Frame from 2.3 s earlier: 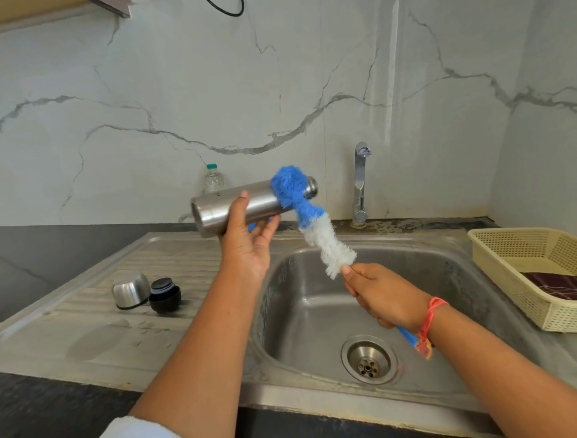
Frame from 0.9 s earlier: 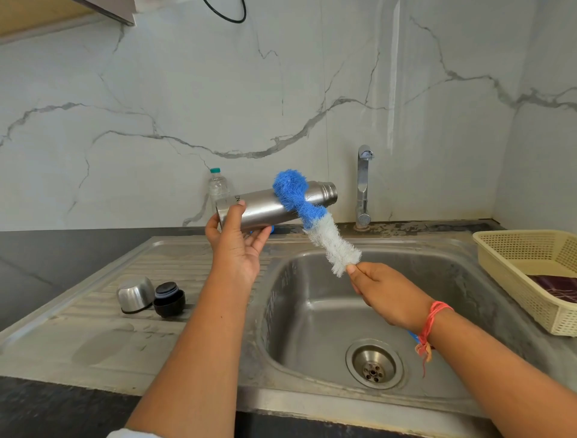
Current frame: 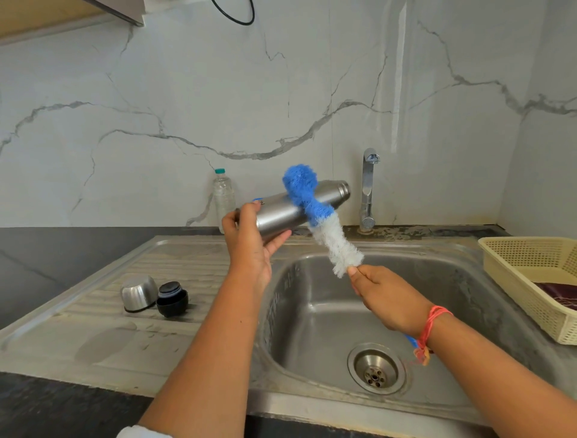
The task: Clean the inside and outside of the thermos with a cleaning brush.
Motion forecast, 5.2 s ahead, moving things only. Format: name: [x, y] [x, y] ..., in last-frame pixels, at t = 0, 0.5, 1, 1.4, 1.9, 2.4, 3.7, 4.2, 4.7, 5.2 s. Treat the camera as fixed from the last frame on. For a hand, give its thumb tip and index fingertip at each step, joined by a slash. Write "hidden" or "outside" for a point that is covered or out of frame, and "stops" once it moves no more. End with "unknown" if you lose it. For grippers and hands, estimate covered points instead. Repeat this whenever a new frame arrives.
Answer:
stainless steel thermos: [296, 208] [287, 209] [287, 201] [287, 200] [293, 201] [299, 202] [350, 234] [347, 239] [317, 215] [279, 208]
blue and white bottle brush: [336, 245] [327, 252] [320, 261] [317, 261] [311, 263] [307, 258] [429, 210] [424, 212] [390, 207] [322, 257]
left hand: [262, 205]/[253, 209] [240, 203]/[245, 212] [244, 206]/[244, 207] [252, 204]/[257, 205] [251, 202]/[253, 204] [256, 201]/[264, 203] [298, 214]/[303, 221] [292, 215]/[309, 238] [276, 213]/[287, 221] [249, 208]/[262, 216]
right hand: [348, 266]/[363, 293] [342, 273]/[358, 298] [336, 282]/[356, 306] [333, 283]/[352, 307] [328, 289]/[346, 313] [324, 283]/[341, 306] [389, 232]/[407, 227] [385, 243]/[397, 238] [395, 233]/[382, 249] [347, 281]/[344, 295]

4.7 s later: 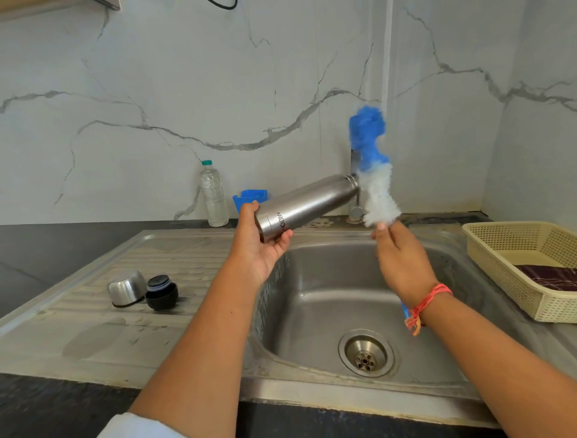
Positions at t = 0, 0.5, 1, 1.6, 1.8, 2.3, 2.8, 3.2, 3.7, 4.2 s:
stainless steel thermos: [307, 205] [268, 199] [266, 191] [282, 186] [297, 188] [295, 193] [284, 191] [288, 187] [280, 188] [286, 194]
blue and white bottle brush: [378, 195] [312, 246] [316, 253] [318, 250] [319, 241] [329, 236] [335, 228] [306, 252] [332, 227] [338, 227]
left hand: [265, 203]/[276, 212] [238, 199]/[251, 206] [234, 200]/[247, 202] [245, 201]/[255, 204] [255, 199]/[263, 202] [247, 199]/[254, 201] [242, 199]/[251, 203] [240, 200]/[253, 198] [237, 199]/[246, 200] [243, 199]/[245, 199]
right hand: [383, 220]/[370, 237] [337, 269]/[334, 282] [338, 275]/[338, 287] [341, 270]/[330, 279] [339, 264]/[328, 274] [346, 257]/[336, 268] [348, 254]/[339, 264] [328, 273]/[320, 287] [346, 254]/[336, 265] [353, 251]/[346, 270]

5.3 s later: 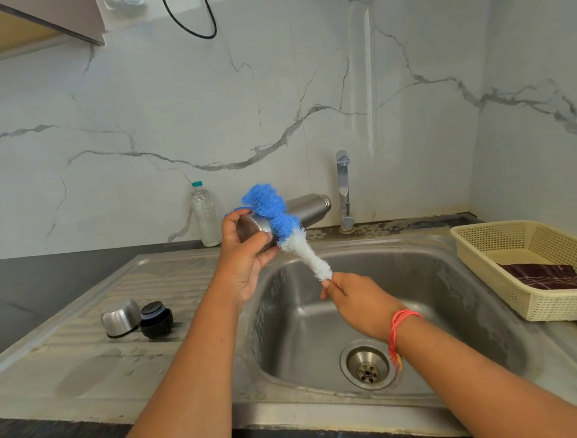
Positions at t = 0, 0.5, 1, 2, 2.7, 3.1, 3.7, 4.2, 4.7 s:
stainless steel thermos: [287, 217] [284, 211] [255, 203] [269, 210] [274, 214] [287, 216] [294, 225] [315, 236] [319, 232]
blue and white bottle brush: [307, 255] [300, 259] [305, 266] [319, 253] [332, 244] [347, 233] [347, 233] [353, 216] [356, 215]
left hand: [272, 235]/[256, 210] [246, 214]/[252, 211] [227, 216]/[237, 214] [233, 217]/[235, 213] [233, 218]/[235, 215] [247, 220]/[246, 216] [269, 234]/[261, 220] [277, 237]/[271, 229] [275, 236]/[278, 230]
right hand: [326, 278]/[325, 297] [319, 284]/[323, 300] [330, 287]/[333, 303] [339, 275]/[343, 293] [352, 269]/[353, 287] [362, 258]/[362, 275] [366, 258]/[364, 273] [370, 246]/[357, 252] [370, 243]/[362, 243]

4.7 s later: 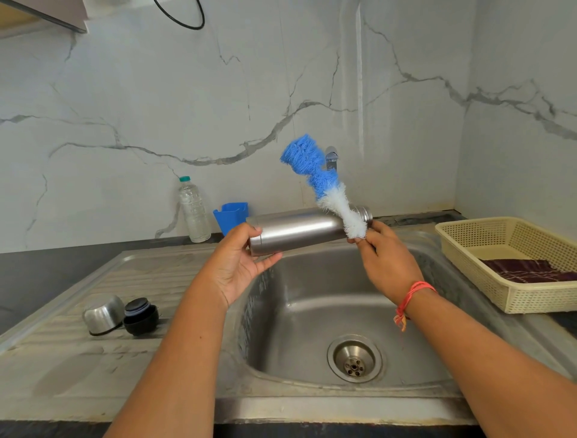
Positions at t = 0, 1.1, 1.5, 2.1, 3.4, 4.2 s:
stainless steel thermos: [307, 228] [302, 222] [252, 203] [267, 205] [270, 207] [257, 202]
blue and white bottle brush: [343, 210] [327, 218] [292, 256] [295, 244] [321, 234] [335, 230]
left hand: [262, 231]/[266, 225] [255, 216]/[259, 220] [220, 214]/[227, 209] [251, 214]/[244, 211] [242, 220]/[232, 206] [215, 212]/[215, 202]
right hand: [357, 239]/[350, 238] [345, 245]/[337, 251] [315, 278]/[308, 293] [314, 270]/[318, 283] [341, 261]/[337, 264] [348, 257]/[349, 269]

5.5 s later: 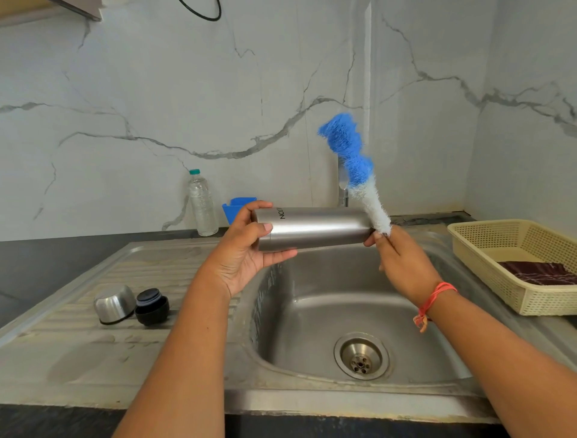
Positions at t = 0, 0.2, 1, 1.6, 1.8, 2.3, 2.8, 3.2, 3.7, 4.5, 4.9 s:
stainless steel thermos: [319, 228] [317, 224] [318, 228] [257, 200] [274, 197] [260, 193] [265, 193] [261, 189] [280, 192] [274, 204] [260, 193]
blue and white bottle brush: [372, 204] [370, 201] [359, 208] [301, 259] [295, 254] [305, 266] [311, 264] [320, 243] [314, 247] [335, 237] [341, 231]
left hand: [278, 230]/[278, 209] [272, 204]/[276, 210] [262, 209]/[272, 218] [222, 213]/[233, 209] [232, 209]/[242, 206] [224, 207]/[233, 202] [229, 209]/[243, 212] [222, 206]/[236, 203] [235, 204]/[245, 202] [219, 212]/[230, 210] [204, 212]/[219, 208]
right hand: [379, 232]/[368, 244] [378, 229]/[366, 241] [371, 235]/[361, 244] [329, 275]/[325, 295] [318, 273]/[315, 292] [328, 282]/[327, 302] [334, 275]/[334, 294] [340, 262]/[337, 282] [334, 265]/[333, 286] [353, 258]/[349, 278] [357, 252]/[352, 271]

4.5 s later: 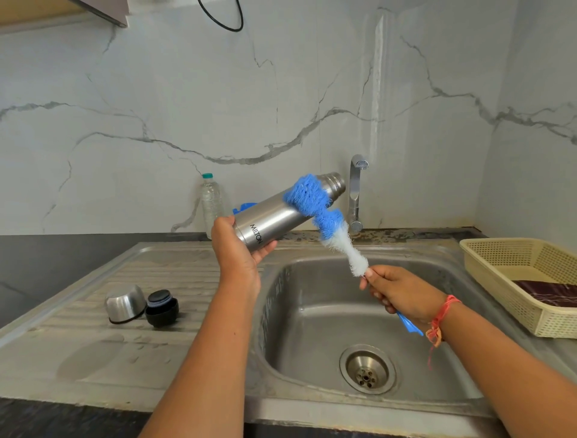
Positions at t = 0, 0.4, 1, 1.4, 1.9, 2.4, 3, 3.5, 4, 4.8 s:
stainless steel thermos: [288, 211] [275, 201] [299, 220] [319, 236] [324, 240] [321, 239] [283, 212] [300, 215] [293, 209] [286, 207]
blue and white bottle brush: [347, 247] [353, 241] [364, 232] [368, 216] [369, 218] [362, 217] [351, 245] [345, 240] [335, 254] [357, 235]
left hand: [234, 217]/[245, 216] [220, 216]/[235, 213] [246, 214]/[252, 213] [265, 216]/[269, 217] [278, 227]/[277, 221] [271, 213]/[273, 227] [249, 216]/[240, 210] [270, 216]/[264, 215] [254, 204]/[256, 209] [248, 206]/[252, 211]
right hand: [364, 269]/[360, 289] [368, 263]/[364, 282] [381, 254]/[370, 269] [381, 243]/[367, 256] [385, 243]/[371, 255] [381, 244]/[368, 258] [369, 268]/[364, 289] [361, 264]/[357, 285] [353, 275]/[352, 296] [373, 256]/[369, 277]

